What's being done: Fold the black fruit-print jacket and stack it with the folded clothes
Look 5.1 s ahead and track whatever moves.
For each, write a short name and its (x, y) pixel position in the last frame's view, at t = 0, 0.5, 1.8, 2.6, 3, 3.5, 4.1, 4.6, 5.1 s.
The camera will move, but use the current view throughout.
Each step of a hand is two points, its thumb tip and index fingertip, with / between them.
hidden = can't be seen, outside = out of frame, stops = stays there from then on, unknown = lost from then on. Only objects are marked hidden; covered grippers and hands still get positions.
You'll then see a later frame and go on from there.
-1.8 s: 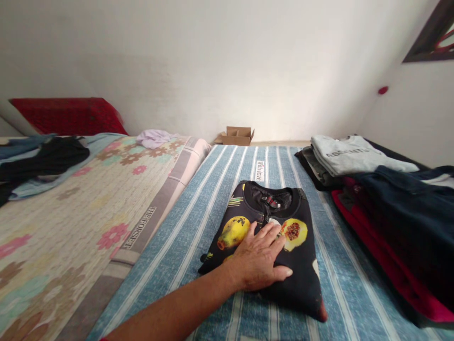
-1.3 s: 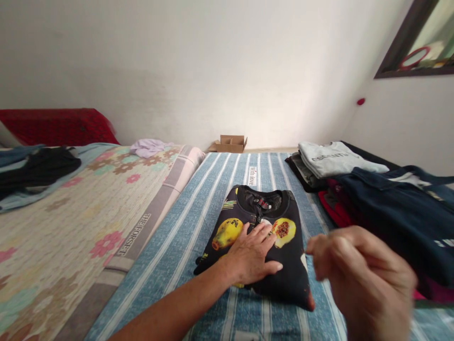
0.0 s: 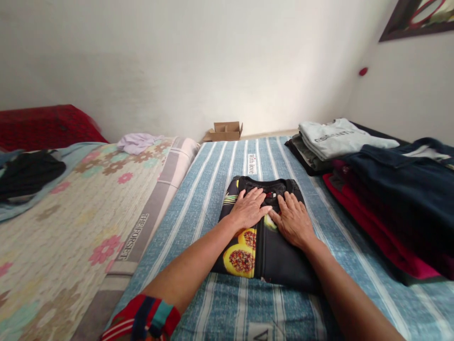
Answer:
black fruit-print jacket: (264, 232) (264, 232) (261, 226) (267, 220) (265, 219) (263, 219) (265, 221) stops
left hand: (271, 207)/(267, 195) (256, 193)/(255, 184) (238, 196)/(237, 202) (236, 194)/(233, 195) (234, 192)/(232, 197) (235, 187)/(233, 189) (236, 186)/(232, 189) (235, 184)/(229, 187) (239, 181)/(237, 181)
right hand: (271, 211)/(279, 196) (289, 204)/(292, 192) (294, 203)/(294, 206) unknown

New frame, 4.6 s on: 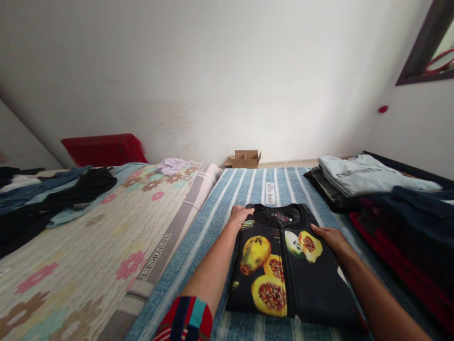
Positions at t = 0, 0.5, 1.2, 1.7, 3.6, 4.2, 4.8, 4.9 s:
left hand: (255, 211)/(249, 213) (260, 208)/(258, 208) (254, 217)/(248, 219) (246, 267)/(240, 272) (249, 283)/(240, 287) (251, 273)/(245, 272) (250, 265)/(246, 264) (251, 266)/(246, 264)

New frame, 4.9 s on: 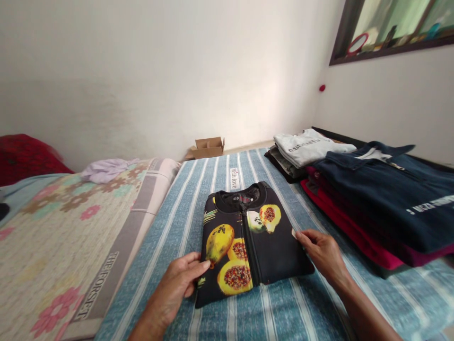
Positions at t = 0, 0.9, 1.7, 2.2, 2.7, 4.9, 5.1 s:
left hand: (214, 262)/(212, 261) (212, 256)/(209, 264) (211, 255)/(207, 268) (209, 254)/(200, 260) (216, 224)/(216, 227) (223, 207)/(217, 205) (250, 217)/(245, 206)
right hand: (295, 232)/(296, 243) (288, 229)/(297, 244) (283, 231)/(291, 246) (286, 233)/(295, 237) (274, 215)/(280, 226) (272, 211)/(278, 217) (272, 212)/(278, 219)

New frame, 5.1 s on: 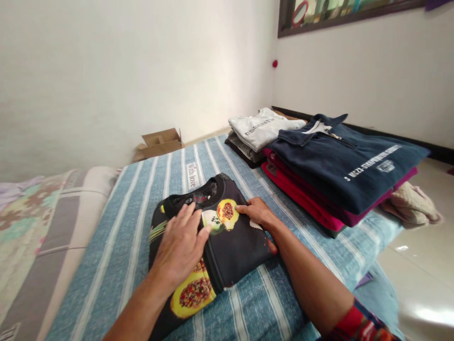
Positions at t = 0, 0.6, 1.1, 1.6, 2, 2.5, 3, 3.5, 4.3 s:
left hand: (206, 225)/(202, 212) (218, 222)/(210, 207) (215, 217)/(205, 202) (218, 215)/(205, 202) (218, 214)/(205, 201) (218, 213)/(207, 201) (220, 212)/(208, 197) stops
right hand: (236, 209)/(243, 214) (236, 211)/(243, 218) (235, 212)/(243, 220) (235, 212)/(245, 220) (236, 207)/(242, 220) (238, 203)/(243, 218) (243, 199)/(249, 214) (249, 204)/(250, 207) (263, 252)/(255, 246)

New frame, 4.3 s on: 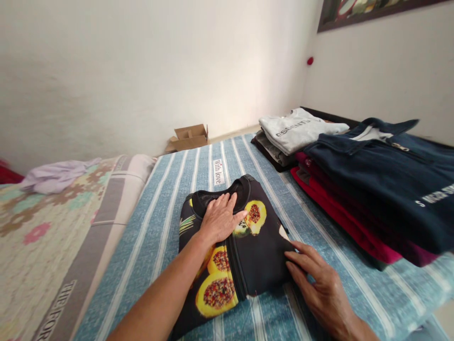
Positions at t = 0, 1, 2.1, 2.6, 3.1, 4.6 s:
black fruit-print jacket: (233, 244) (230, 231) (227, 233) (228, 233) (229, 226) (227, 221)
left hand: (245, 211)/(235, 195) (235, 213)/(236, 202) (237, 211)/(229, 195) (247, 176)/(241, 178) (247, 177)/(241, 176) (245, 175)/(245, 172)
right hand: (291, 264)/(282, 255) (243, 212)/(239, 212) (258, 200)/(259, 202) (256, 199)/(260, 203) (256, 199)/(261, 205) (248, 164)/(249, 176)

